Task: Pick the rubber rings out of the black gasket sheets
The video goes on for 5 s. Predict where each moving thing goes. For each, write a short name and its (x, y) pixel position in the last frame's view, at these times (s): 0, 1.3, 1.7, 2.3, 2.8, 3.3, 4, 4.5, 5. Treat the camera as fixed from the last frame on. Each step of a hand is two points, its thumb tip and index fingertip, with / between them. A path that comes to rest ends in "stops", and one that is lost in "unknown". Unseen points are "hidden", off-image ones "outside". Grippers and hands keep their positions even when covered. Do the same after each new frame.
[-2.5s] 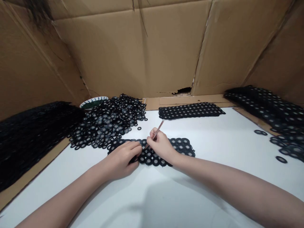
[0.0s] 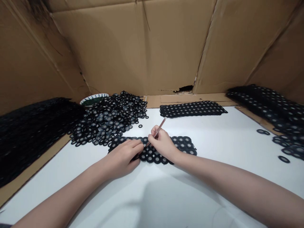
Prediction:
left hand: (135, 156)/(138, 158) (137, 156)/(138, 156) (137, 154)/(134, 152) (136, 155)/(137, 156) (139, 155)/(138, 160) (141, 154)/(139, 159) (140, 152)/(140, 156) (139, 152)/(138, 157) (138, 149)/(142, 148)

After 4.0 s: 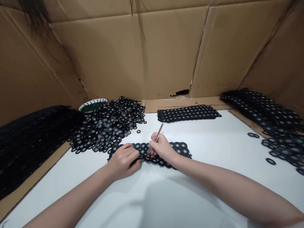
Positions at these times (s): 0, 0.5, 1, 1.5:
left hand: (139, 158)/(139, 163) (138, 159)/(138, 164) (137, 155)/(141, 155) (135, 160)/(138, 157)

